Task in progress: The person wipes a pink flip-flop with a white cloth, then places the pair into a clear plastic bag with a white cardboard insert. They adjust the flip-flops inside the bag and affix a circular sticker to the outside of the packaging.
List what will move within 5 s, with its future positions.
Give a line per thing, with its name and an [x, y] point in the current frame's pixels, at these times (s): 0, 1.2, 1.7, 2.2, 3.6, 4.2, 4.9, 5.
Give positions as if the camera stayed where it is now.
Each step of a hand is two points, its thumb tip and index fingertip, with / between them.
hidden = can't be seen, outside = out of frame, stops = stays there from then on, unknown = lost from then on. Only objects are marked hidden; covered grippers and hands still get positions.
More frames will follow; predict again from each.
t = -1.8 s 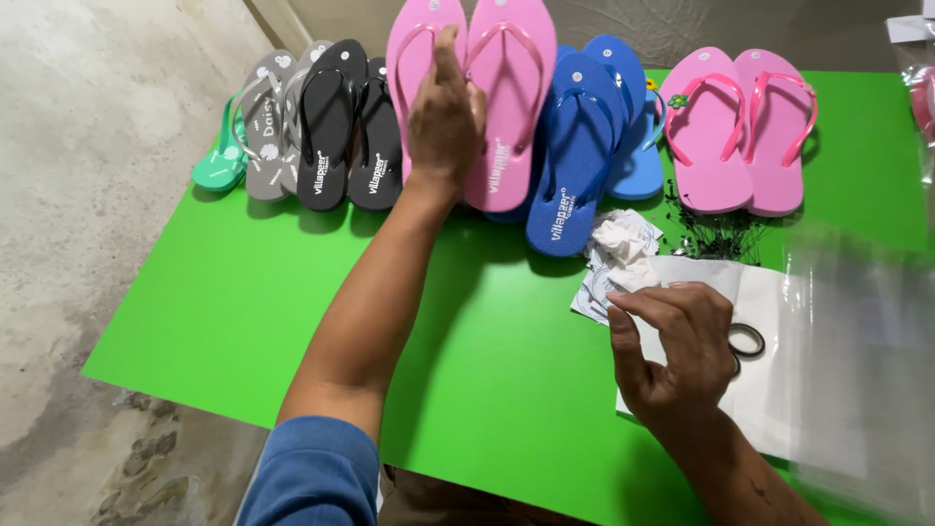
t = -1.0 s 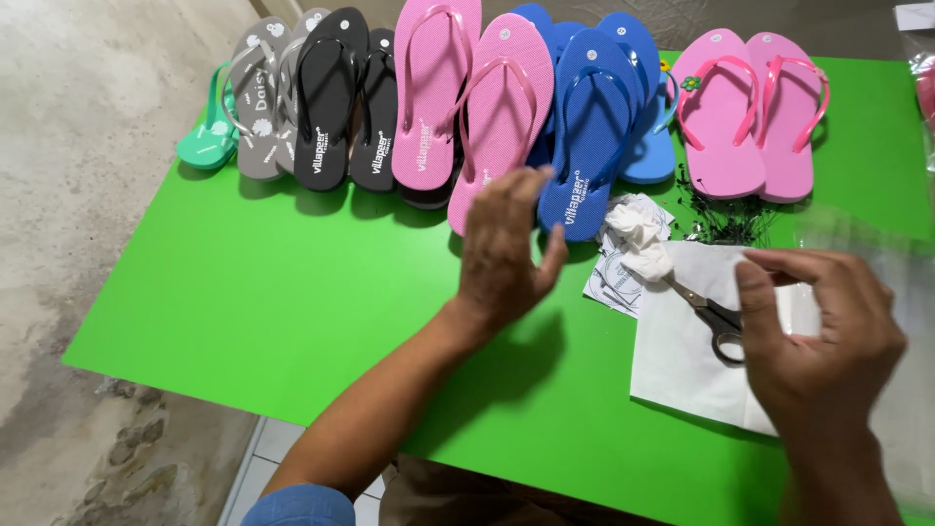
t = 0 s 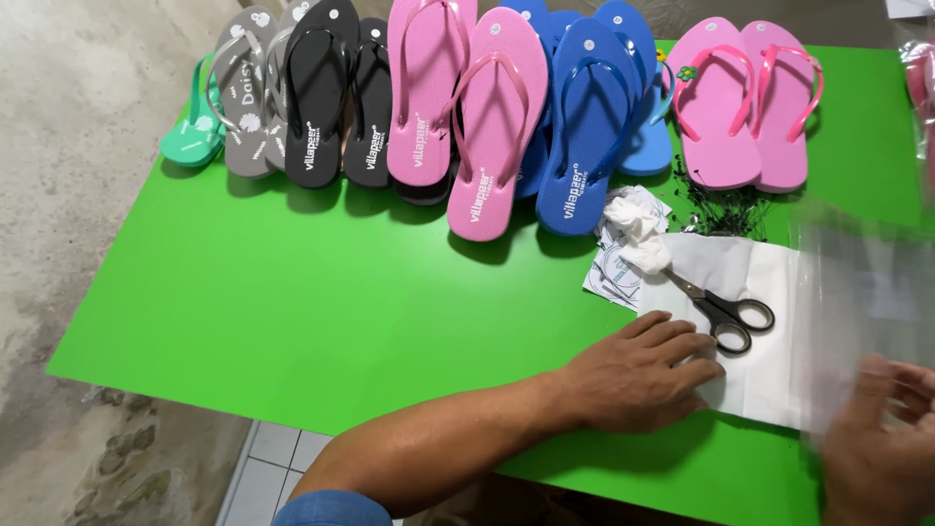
pink Villapeer flip-flop (right foot): [497, 123] [497, 123] [497, 123] [497, 123] [497, 123] [497, 123] [471, 137] [484, 114]
clear plastic bag with white header: [869, 336] [779, 341] [741, 346] [629, 372] [451, 343] [462, 335] stops
left hand: [698, 408]/[714, 371] [675, 327]/[682, 320] [658, 312]/[669, 312] [460, 294]/[444, 335] [366, 296]/[339, 246] [414, 173]/[350, 144] [430, 152]/[392, 148] [431, 136]/[393, 134]
right hand: [883, 358]/[891, 375] [829, 387]/[852, 411] unknown

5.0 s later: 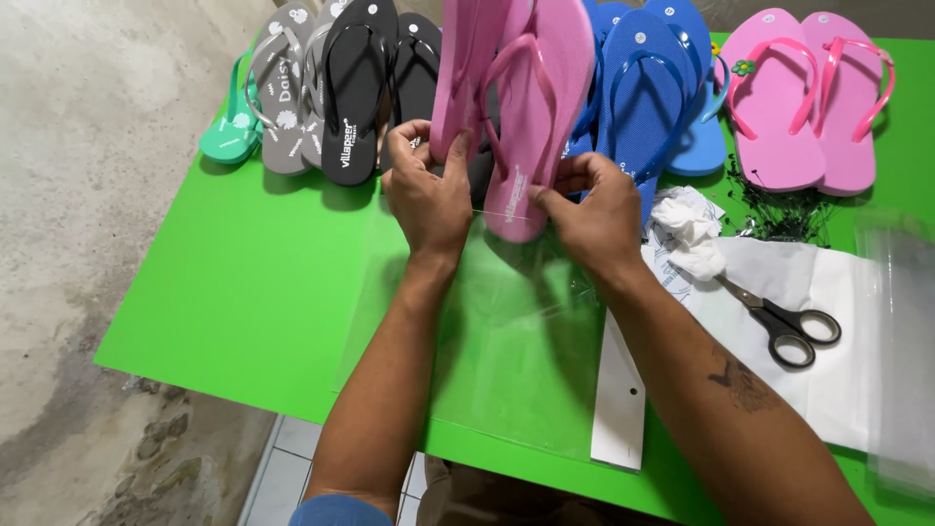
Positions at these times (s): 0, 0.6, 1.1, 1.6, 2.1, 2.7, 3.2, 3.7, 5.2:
pink Villapeer flip-flop (left foot): [467, 61] [626, 120] [629, 126] [667, 167] [666, 147] [666, 153] [671, 153] [738, 222] [775, 198]
pink Villapeer flip-flop (right foot): [538, 110] [734, 182] [739, 195] [775, 185] [806, 186] [790, 191] [794, 193] [763, 336] [743, 316]
left hand: [472, 133]/[433, 131] [666, 249]/[645, 229] [649, 244]/[627, 230] [684, 279]/[647, 259] [663, 275]/[631, 239] [692, 282]/[653, 264] [688, 286]/[657, 257] [629, 325]/[642, 276] [643, 242]/[631, 226]
right hand: [535, 190]/[552, 171] [701, 271]/[705, 261] [707, 278]/[718, 267] [726, 273]/[736, 272] [753, 268]/[757, 263] [738, 268]/[745, 262] [738, 269]/[742, 258] outside/[907, 235] outside/[915, 234]

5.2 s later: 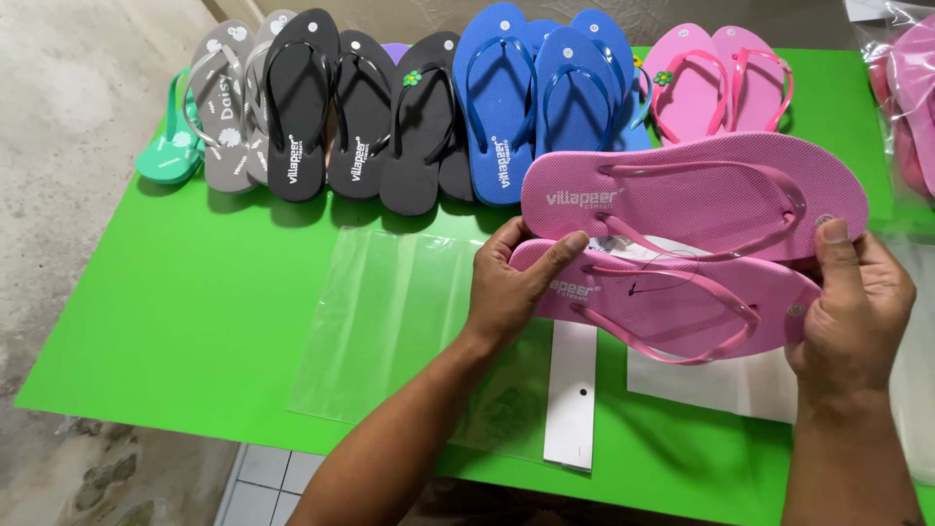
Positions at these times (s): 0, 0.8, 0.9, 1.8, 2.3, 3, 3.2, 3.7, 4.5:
pink Villapeer flip-flop (left foot): [694, 194] [692, 199] [692, 200] [744, 226] [727, 260] [711, 290] [715, 288] [732, 271] [589, 320]
pink Villapeer flip-flop (right foot): [672, 304] [667, 308] [667, 309] [714, 352] [722, 381] [731, 409] [720, 389] [697, 393] [574, 411]
left hand: [579, 240]/[569, 226] [570, 241]/[571, 229] [570, 242]/[571, 229] [616, 253]/[615, 252] [618, 364]/[580, 320] [559, 348]/[555, 309] [558, 336]/[550, 298] [562, 343]/[577, 292] [561, 343]/[575, 291]
right hand: [832, 218]/[815, 221] [792, 228]/[796, 213] [787, 230]/[789, 219] [842, 264]/[835, 227] unknown

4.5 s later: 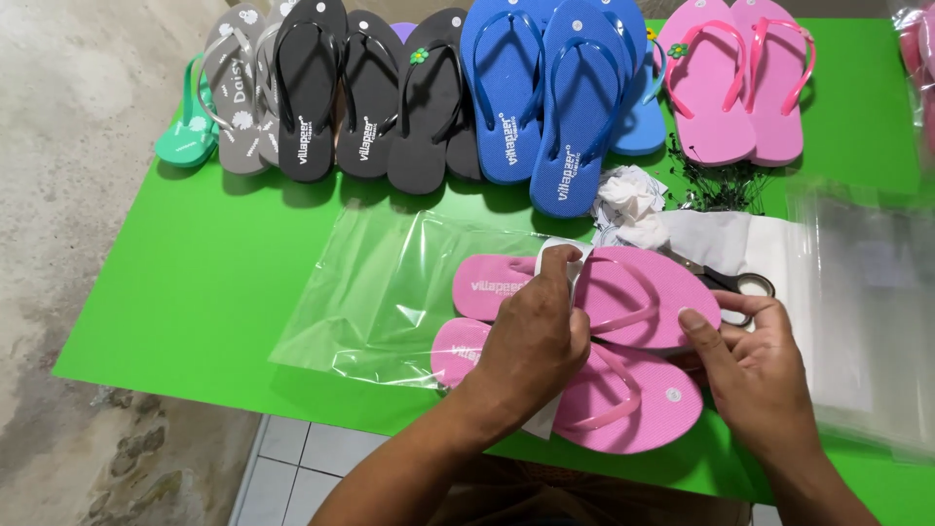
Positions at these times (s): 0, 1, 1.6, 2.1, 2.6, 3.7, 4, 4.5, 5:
pink Villapeer flip-flop (left foot): [592, 295] [587, 287] [578, 275] [566, 265] [552, 273] [512, 268] [501, 260] [486, 263] [480, 268]
pink Villapeer flip-flop (right foot): [573, 383] [568, 357] [547, 347] [542, 340] [537, 313] [488, 321] [488, 321] [488, 321] [445, 339]
clear plastic bag with white header: [438, 314] [449, 297] [447, 294] [434, 294] [438, 291] [415, 286] [449, 300] [468, 312] [460, 317]
left hand: [561, 316]/[575, 265] [554, 398]/[545, 344] [542, 395]/[536, 333] [545, 396]/[538, 325] [553, 394]/[547, 324] [545, 276]/[545, 207] [602, 307]/[606, 233] [599, 417]/[566, 336] [575, 410]/[590, 355]
right hand: [691, 318]/[712, 299] [685, 311]/[660, 300] [636, 377]/[626, 376] [629, 368]/[622, 366] [619, 349]/[611, 342] [608, 328]/[599, 311] [605, 320]/[593, 314] [609, 338]/[601, 336] [570, 367]/[546, 364]

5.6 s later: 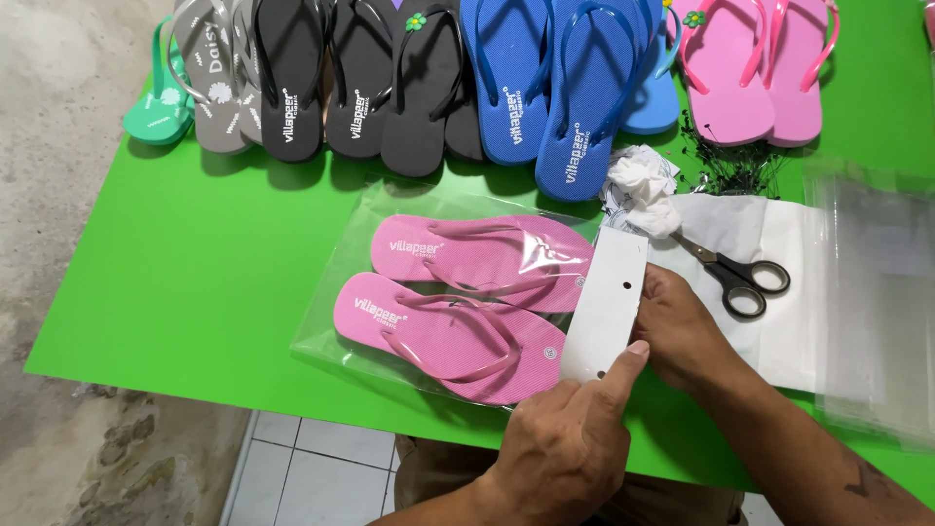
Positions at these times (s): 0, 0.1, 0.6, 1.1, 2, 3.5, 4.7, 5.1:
pink Villapeer flip-flop (left foot): [484, 260] [486, 251] [467, 244] [470, 235] [470, 235] [474, 236] stops
pink Villapeer flip-flop (right foot): [450, 336] [450, 336] [450, 336] [439, 305] [446, 310] [459, 314] stops
clear plastic bag with white header: [470, 304] [474, 303] [470, 298] [477, 293] [478, 300] stops
left hand: [603, 397]/[634, 347] [604, 400]/[636, 349] [592, 397]/[623, 344] [605, 395]/[639, 346] [503, 366]/[456, 250] [420, 263]/[384, 209] [419, 226]/[397, 175] [529, 195]/[529, 155]
right hand: [599, 290]/[599, 301] [586, 291]/[606, 307] [576, 329]/[566, 313] [529, 340]/[539, 346] [530, 363]/[517, 308] [575, 308]/[566, 268] [592, 295]/[595, 288] [616, 286]/[613, 290]

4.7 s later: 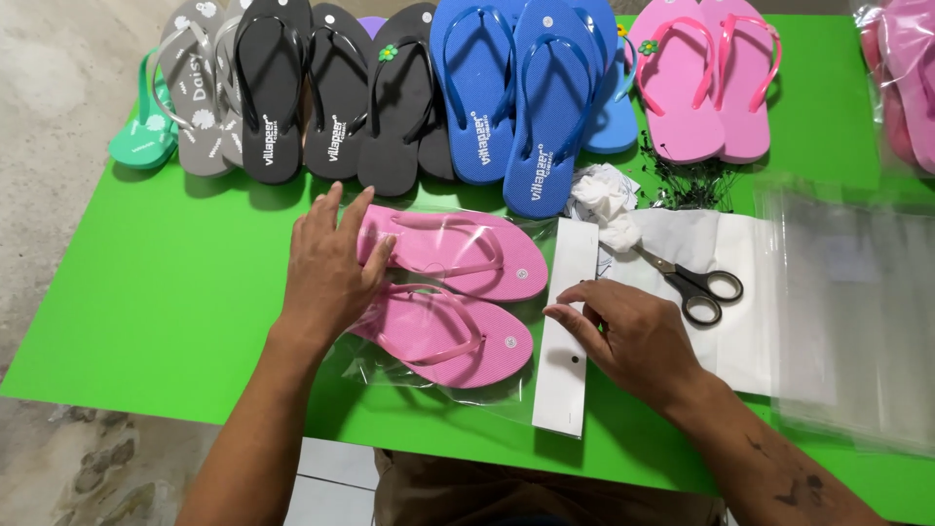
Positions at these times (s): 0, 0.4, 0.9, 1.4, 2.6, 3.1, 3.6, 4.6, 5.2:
clear plastic bag with white header: [460, 311] [451, 314] [449, 313] [447, 310] [446, 312] [447, 312] [402, 317] stops
crumpled white cloth: [608, 207] [608, 207] [620, 210] [618, 214] [625, 204] [623, 199] [623, 196] [616, 194] [625, 197]
left hand: [393, 242]/[371, 194] [495, 211]/[495, 174] [592, 169]/[595, 170] [605, 167]/[619, 169] [608, 218]/[607, 220] [604, 216]/[596, 203] [603, 238]/[597, 199] [560, 233]/[578, 203] [587, 225]/[597, 228]
right hand: [554, 305]/[558, 298] [576, 296]/[575, 300] [554, 319]/[560, 325] [557, 316]/[563, 326] [560, 310]/[572, 328] [558, 308]/[568, 326] [588, 282]/[594, 307] [605, 279]/[619, 252] [631, 252]/[650, 222]

